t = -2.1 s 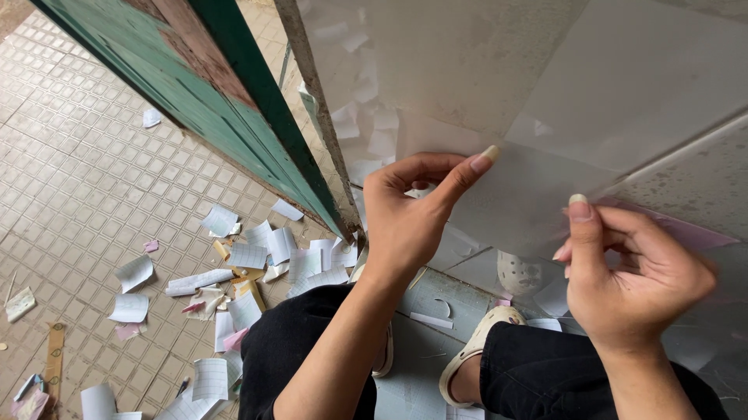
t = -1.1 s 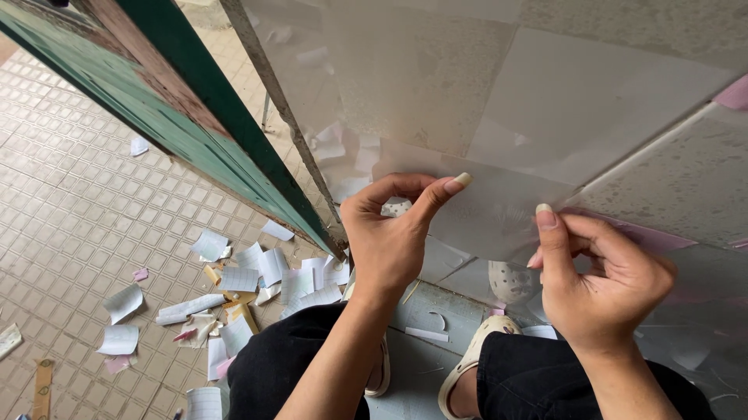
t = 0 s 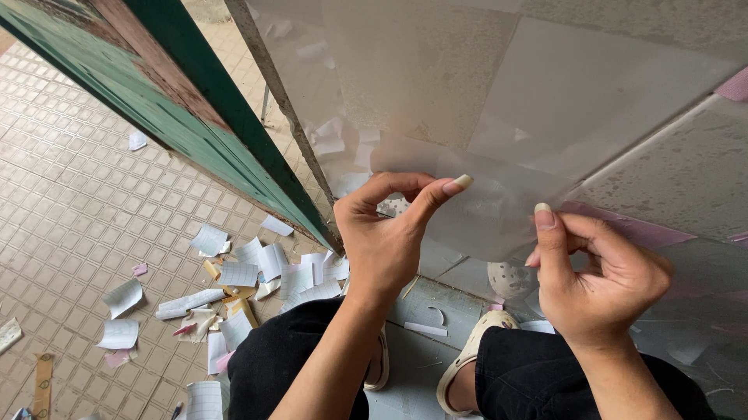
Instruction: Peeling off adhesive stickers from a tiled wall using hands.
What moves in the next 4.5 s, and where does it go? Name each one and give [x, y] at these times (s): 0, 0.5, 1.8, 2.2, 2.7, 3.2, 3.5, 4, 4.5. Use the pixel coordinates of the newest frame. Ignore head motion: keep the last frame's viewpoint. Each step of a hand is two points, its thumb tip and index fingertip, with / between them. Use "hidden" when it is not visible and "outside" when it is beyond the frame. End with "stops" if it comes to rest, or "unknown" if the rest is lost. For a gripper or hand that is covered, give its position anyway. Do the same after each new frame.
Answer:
translucent frosted sticker sheet: [473, 201] [470, 195] [456, 187] [467, 188] [477, 192] [482, 196] [481, 194] [468, 191] [460, 190]
left hand: [459, 182]/[445, 190] [458, 166]/[448, 179] [468, 152]/[417, 192] [495, 160]/[431, 210] [538, 171]/[465, 219] [548, 171]/[483, 215] [525, 170]/[458, 219] [450, 166]/[398, 206] [370, 207]/[432, 224]
right hand: [549, 206]/[541, 228] [546, 203]/[539, 229] [546, 198]/[538, 222] [547, 198]/[539, 222] [558, 199]/[547, 220] [559, 201]/[553, 246] [563, 199]/[550, 248] [557, 188]/[540, 229] [534, 203]/[542, 227]

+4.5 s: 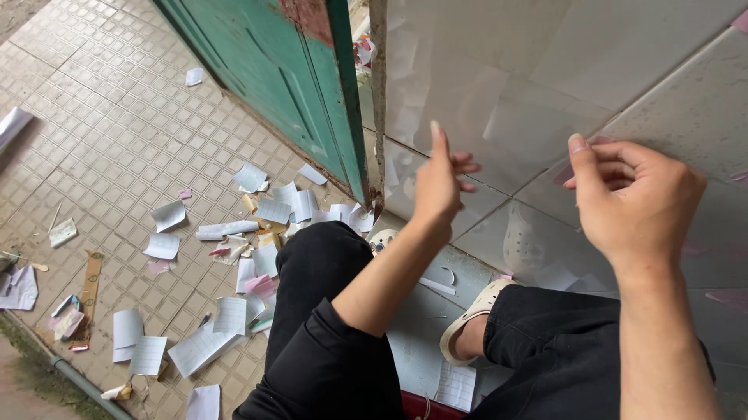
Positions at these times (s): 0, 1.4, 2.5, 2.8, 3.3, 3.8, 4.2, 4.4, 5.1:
left hand: [432, 126]/[477, 158] [504, 157]/[499, 167] [477, 180]/[471, 182] [466, 179]/[471, 176] [468, 166]/[470, 170] [478, 162]/[487, 174] [469, 154]/[477, 169] [489, 158]/[497, 169] [545, 214]/[554, 136]
right hand: [574, 135]/[576, 158] [493, 195]/[457, 130] [479, 216]/[440, 167] [494, 246]/[456, 165] [513, 199]/[530, 123] [506, 202]/[504, 131] [543, 202]/[537, 126] [507, 194]/[506, 124] [557, 214]/[558, 146]

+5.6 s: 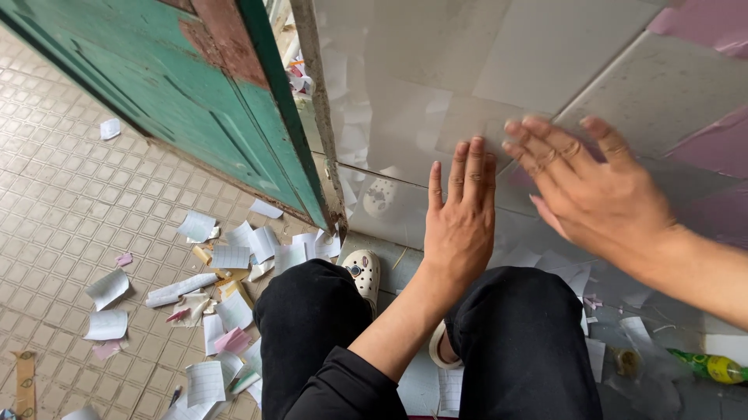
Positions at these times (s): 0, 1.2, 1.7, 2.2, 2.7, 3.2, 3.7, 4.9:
translucent frosted sticker square: hidden hidden hidden hidden hidden [556, 358] [556, 358] [534, 354]
white grid-printed backing paper: hidden hidden hidden hidden hidden [556, 358] [556, 358] [534, 354]
white paper square: hidden hidden hidden hidden hidden [554, 313] [504, 304] [510, 325]
left hand: [479, 207]/[490, 155] [490, 191]/[472, 137] [496, 227]/[467, 159] [486, 223]/[464, 175] [437, 233]/[442, 185] [428, 219]/[439, 181] [471, 212]/[460, 181] [468, 222]/[464, 186]
right hand: [528, 200]/[501, 136] [497, 183]/[470, 133] [470, 176]/[454, 146] [441, 179]/[434, 136] [471, 202]/[451, 162] [669, 297]/[664, 332] [505, 328]/[498, 331] [566, 366]/[579, 364]

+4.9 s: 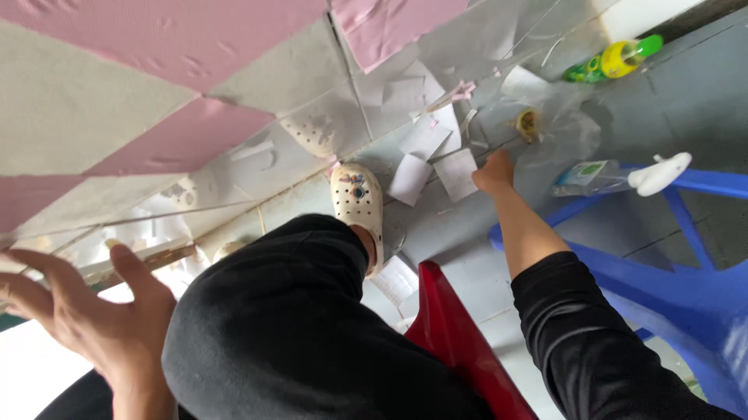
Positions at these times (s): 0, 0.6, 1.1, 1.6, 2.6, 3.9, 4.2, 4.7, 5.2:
translucent frosted sticker square: [458, 174] [454, 181] [345, 153] [203, 212] [70, 289] [92, 243] [88, 248] [95, 244] [89, 253]
white grid-printed backing paper: [458, 174] [454, 181] [345, 153] [203, 212] [70, 289] [92, 243] [88, 248] [95, 244] [89, 253]
left hand: [116, 246]/[3, 245] [130, 249]/[32, 230] [116, 260]/[202, 215] outside/[40, 323] outside outside outside outside outside
right hand: [478, 176]/[492, 159] [461, 174]/[465, 172] [267, 202]/[303, 201] [119, 182]/[96, 149] outside outside outside outside outside

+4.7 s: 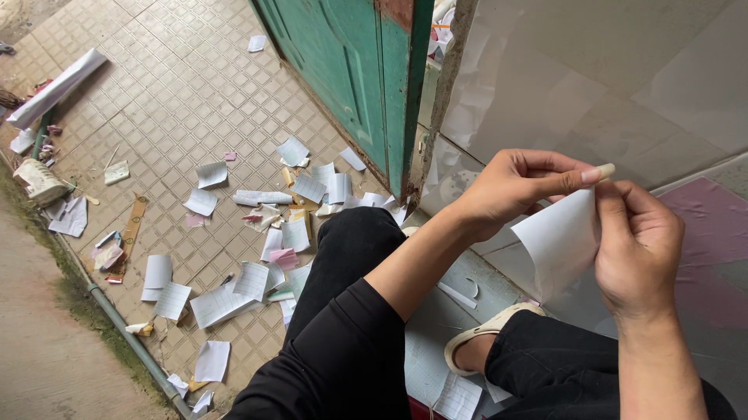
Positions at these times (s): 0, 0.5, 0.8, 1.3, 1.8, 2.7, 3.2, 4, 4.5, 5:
translucent frosted sticker square: [561, 240] [558, 241] [557, 242] [556, 242] [560, 242] [543, 237] [539, 231] [540, 234] [589, 259] [612, 281]
white grid-printed backing paper: [561, 240] [558, 241] [557, 242] [556, 242] [560, 242] [543, 237] [539, 231] [540, 234] [589, 259] [612, 281]
left hand: [591, 176]/[599, 179] [593, 176]/[594, 180] [596, 180]/[592, 185] [597, 180]/[584, 188] [606, 176]/[579, 184] [598, 195]/[593, 176] [596, 197]/[586, 183] [598, 195]/[594, 179] [610, 189]/[597, 189] [602, 188]/[590, 191]
right hand: [604, 182]/[590, 212] [600, 181]/[579, 209] [600, 179]/[574, 206] [598, 180]/[572, 199] [600, 180]/[571, 202] [608, 191]/[576, 217] [611, 190]/[577, 217] [609, 189]/[575, 215] [584, 191]/[577, 220] [598, 196]/[588, 218]

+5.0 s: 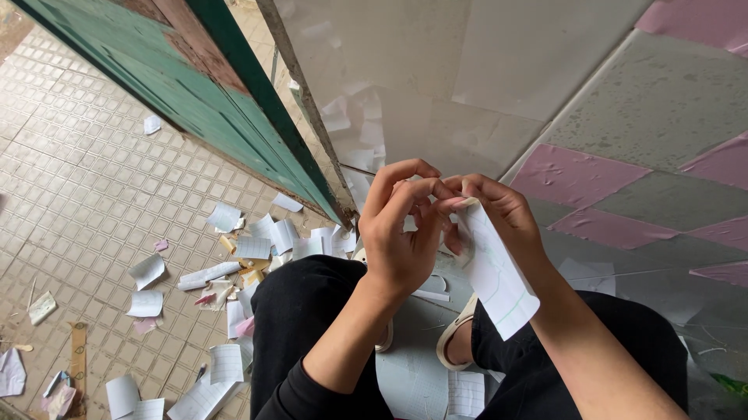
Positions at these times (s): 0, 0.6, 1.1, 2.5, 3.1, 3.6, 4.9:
translucent frosted sticker square: [497, 268] [503, 288] [407, 243] [421, 229] [446, 231] [406, 226] [390, 180]
white grid-printed backing paper: [497, 268] [503, 288] [407, 243] [118, 366] hidden hidden hidden
left hand: [454, 191]/[445, 197] [462, 193]/[456, 201] [455, 198]/[456, 199] [89, 385]/[53, 383] [400, 229]/[397, 234] [367, 233]/[375, 228] [347, 172]/[353, 160]
right hand: [464, 192]/[464, 214] [473, 184]/[450, 189] [466, 196]/[463, 203] [446, 204]/[453, 211] [475, 204]/[483, 199] [441, 229]/[451, 202] [431, 199]/[443, 204]

